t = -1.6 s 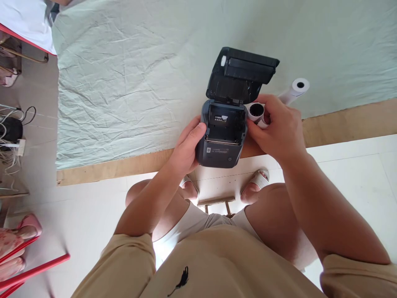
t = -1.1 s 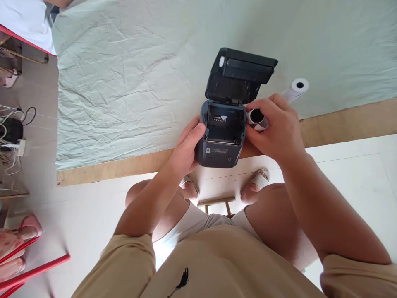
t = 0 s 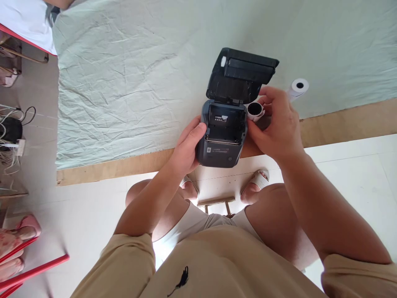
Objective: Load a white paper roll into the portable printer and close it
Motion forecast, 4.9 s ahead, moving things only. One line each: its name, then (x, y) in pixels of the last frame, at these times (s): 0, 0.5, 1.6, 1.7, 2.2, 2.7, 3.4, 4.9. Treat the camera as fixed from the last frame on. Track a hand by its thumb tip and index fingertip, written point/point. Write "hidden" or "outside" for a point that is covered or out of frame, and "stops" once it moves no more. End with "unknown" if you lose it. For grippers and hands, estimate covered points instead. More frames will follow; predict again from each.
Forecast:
black portable printer: (223, 129) (222, 128) (223, 131) (223, 132) (222, 130) (225, 132) (225, 129) (223, 119)
white paper roll with wide black core: (254, 112) (247, 122) (225, 123) (226, 126) (223, 128) (227, 147) (223, 145) (218, 134)
left hand: (199, 118)/(215, 123) (199, 118)/(213, 122) (208, 119)/(219, 123) (208, 121)/(219, 123) (214, 136)/(214, 112) (212, 150)/(213, 110) (212, 130)/(216, 120) unknown
right hand: (247, 120)/(252, 94) (246, 129)/(251, 125) (236, 127)/(224, 117) (234, 129)/(223, 120) (230, 140)/(223, 147) (274, 109)/(268, 88) (222, 135)/(226, 101) (227, 124)/(226, 93)

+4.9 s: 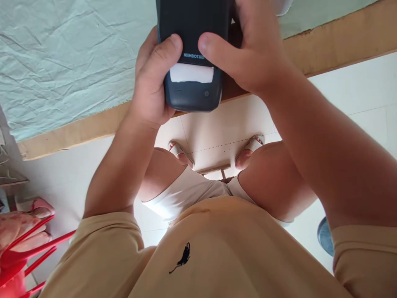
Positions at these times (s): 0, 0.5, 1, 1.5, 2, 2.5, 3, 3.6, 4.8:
black portable printer: (194, 46) (192, 49) (188, 44) (187, 43) (187, 37) (189, 54) (192, 51) (190, 51) (190, 54)
white paper roll with wide black core: (192, 74) (193, 78) (186, 74) (186, 72) (187, 35) (200, 40) outside hidden hidden
white paper roll with narrow core: (283, 7) (283, 7) (283, 7) (283, 7) (283, 7) (283, 7) (283, 7) outside outside
right hand: (198, 47)/outside (189, 42)/(194, 17) (202, 42)/outside (196, 66)/outside outside (198, 25)/(198, 8) outside (265, 12)/outside (243, 25)/outside

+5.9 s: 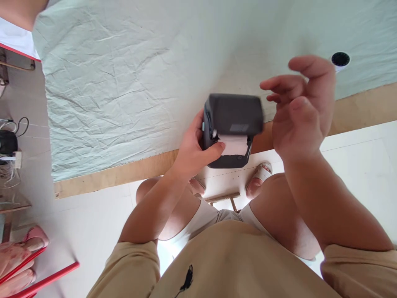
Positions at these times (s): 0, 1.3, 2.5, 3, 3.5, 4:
white paper roll with wide black core: (335, 66) (335, 66) (335, 66) (335, 66) (314, 80) (269, 117)
white paper roll with narrow core: (233, 145) (224, 150) (302, 89) (277, 89) stops
left hand: (232, 143)/(218, 113) (183, 106)/(211, 126) (216, 113)/(222, 113) (217, 112)/(223, 113) (219, 112)/(225, 111) (222, 120)/(224, 111)
right hand: (284, 111)/(278, 68) (234, 141)/(241, 102) (282, 84)/(282, 81) (277, 105)/(292, 67) (296, 101)/(307, 59) (250, 124)/(262, 101)

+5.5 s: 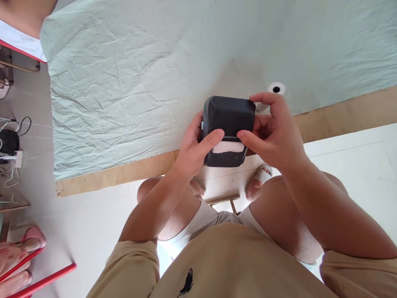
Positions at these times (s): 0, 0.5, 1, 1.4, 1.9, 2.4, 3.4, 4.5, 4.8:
white paper roll with wide black core: (228, 147) (227, 148) (231, 133) (234, 127) (246, 131) (329, 84) (304, 84) stops
white paper roll with narrow core: (275, 91) (275, 91) (275, 91) (275, 91) (275, 91) (275, 91) (264, 106) (235, 134) (236, 149)
left hand: (223, 124)/(220, 118) (189, 107)/(220, 115) (195, 106)/(222, 118) (223, 119)/(228, 117) (220, 118)/(223, 119) (220, 114)/(221, 116) (220, 115)/(221, 117) (232, 144)/(219, 107) (232, 143)/(218, 108)
right hand: (232, 137)/(244, 105) (236, 145)/(249, 102) (263, 127)/(278, 114) (245, 124)/(239, 119) (250, 132)/(244, 112) (269, 103)/(272, 69) (256, 119)/(251, 94) (268, 115)/(283, 69) (268, 120)/(269, 89)

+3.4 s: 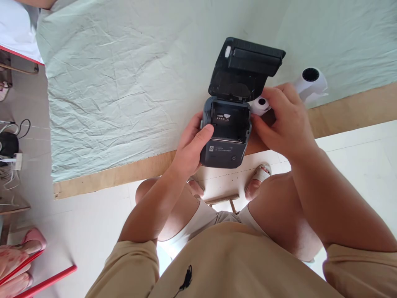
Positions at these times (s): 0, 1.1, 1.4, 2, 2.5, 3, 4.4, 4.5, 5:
white paper roll with wide black core: (307, 85) (307, 85) (307, 85) (307, 85) (307, 85) (307, 85) (307, 85) (307, 85) (299, 86)
white paper roll with narrow core: (259, 105) (231, 133) (232, 149) (231, 150) (223, 150) (228, 125) (268, 104) (261, 102) (260, 102)
left hand: (214, 115)/(217, 116) (228, 144)/(215, 107) (228, 143)/(215, 108) (215, 123)/(219, 106) (188, 106)/(208, 130) (212, 112)/(219, 115) (209, 112)/(216, 115) (208, 113)/(217, 115) (212, 113)/(218, 116)
right hand: (253, 118)/(247, 94) (263, 114)/(276, 67) (263, 119)/(263, 88) (236, 134)/(234, 101) (235, 144)/(237, 100) (277, 107)/(277, 104) (251, 114)/(261, 90) (249, 118)/(257, 89) (287, 106)/(296, 75)

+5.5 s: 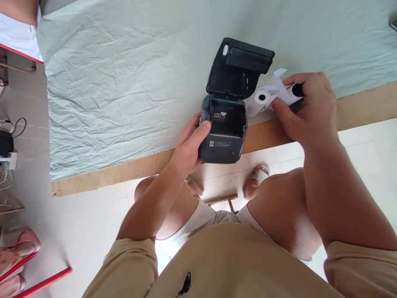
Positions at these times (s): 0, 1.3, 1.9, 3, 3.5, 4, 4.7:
white paper roll with wide black core: (289, 94) (295, 93) (221, 124) (224, 147) (225, 141) (225, 134) (226, 125)
left hand: (211, 110)/(218, 117) (220, 119)/(218, 116) (221, 128)/(216, 112) (221, 118)/(224, 119) (188, 104)/(217, 115) unknown
right hand: (270, 109)/(277, 88) (273, 121)/(307, 75) (228, 136)/(227, 139) (231, 127)/(256, 143) (237, 129)/(258, 141) (243, 127)/(264, 121) (236, 131)/(228, 117)

